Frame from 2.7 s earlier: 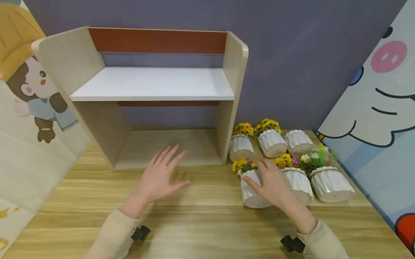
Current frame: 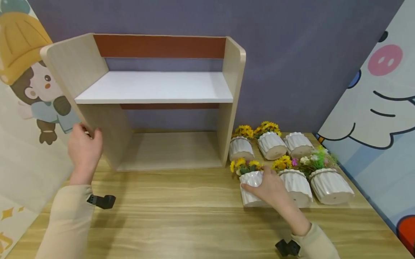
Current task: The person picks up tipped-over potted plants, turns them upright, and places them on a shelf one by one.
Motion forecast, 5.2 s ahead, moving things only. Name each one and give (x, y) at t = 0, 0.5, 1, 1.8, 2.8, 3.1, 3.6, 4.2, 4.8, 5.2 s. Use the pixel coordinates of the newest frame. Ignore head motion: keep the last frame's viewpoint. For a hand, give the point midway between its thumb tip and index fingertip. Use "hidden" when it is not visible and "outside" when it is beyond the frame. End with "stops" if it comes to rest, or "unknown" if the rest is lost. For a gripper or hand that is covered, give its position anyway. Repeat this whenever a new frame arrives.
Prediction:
white pot with yellow and pink flowers: (254, 189) (250, 185) (250, 183) (249, 183) (248, 185) (248, 185) (248, 184) (243, 182) (233, 173) (227, 166)
right hand: (256, 176) (254, 175) (255, 176) (254, 178) (255, 183) (254, 182) (253, 179) (248, 174) (237, 161) (230, 155)

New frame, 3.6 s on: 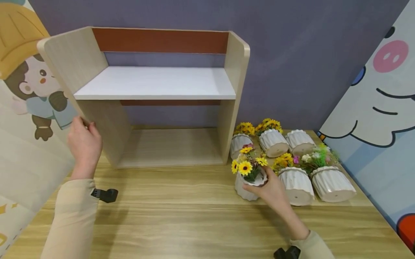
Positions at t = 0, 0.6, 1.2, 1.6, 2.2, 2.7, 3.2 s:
white pot with yellow and pink flowers: (249, 181) (244, 180) (235, 170) (229, 163) (213, 150) (192, 127) (176, 95)
right hand: (254, 177) (249, 172) (239, 159) (232, 152) (214, 138) (191, 112) (176, 78)

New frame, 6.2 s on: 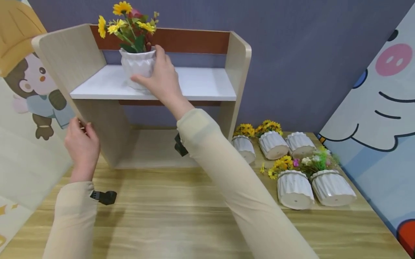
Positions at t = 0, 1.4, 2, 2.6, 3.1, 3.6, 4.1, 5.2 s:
right hand: (142, 58) (152, 62) (162, 76) (175, 89) (189, 103) (212, 123) (236, 138) (279, 170)

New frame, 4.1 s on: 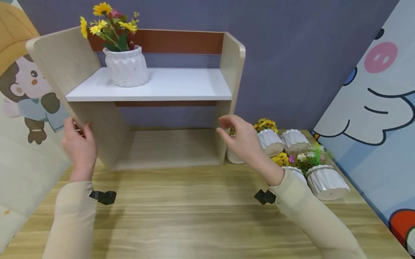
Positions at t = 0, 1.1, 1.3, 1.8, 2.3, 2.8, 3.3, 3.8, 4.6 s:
white pot with yellow sunflowers: (296, 175) (296, 175) (296, 175) (296, 175) (296, 175) (290, 184) (291, 183) (284, 178) (279, 177)
right hand: (220, 124) (260, 149) (267, 152) (284, 162) (289, 173) (290, 173) (294, 175) (286, 171) (284, 179)

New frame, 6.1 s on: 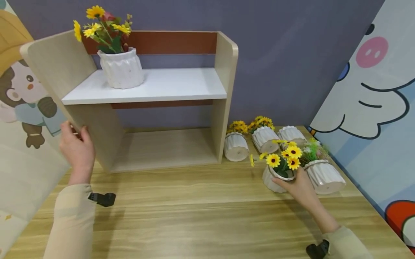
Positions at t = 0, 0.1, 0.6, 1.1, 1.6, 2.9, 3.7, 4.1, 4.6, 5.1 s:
white pot with yellow sunflowers: (279, 176) (279, 176) (278, 175) (275, 170) (265, 161) (202, 127) (186, 87) (179, 78) (173, 75) (165, 69)
right hand: (283, 168) (284, 169) (286, 168) (284, 161) (269, 150) (203, 108) (186, 65) (179, 56) (173, 56) (164, 50)

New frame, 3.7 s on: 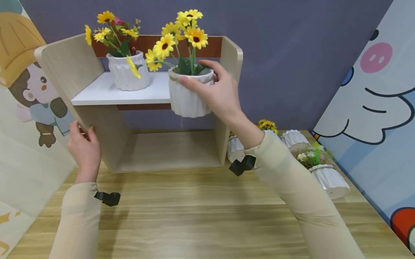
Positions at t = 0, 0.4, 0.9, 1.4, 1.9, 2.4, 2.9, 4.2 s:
white pot with yellow sunflowers: (191, 90) (184, 81) (179, 78) (171, 72) (168, 69) stops
right hand: (192, 68) (185, 60) (179, 60) (171, 54) (168, 51) (169, 51) (176, 58) (209, 88)

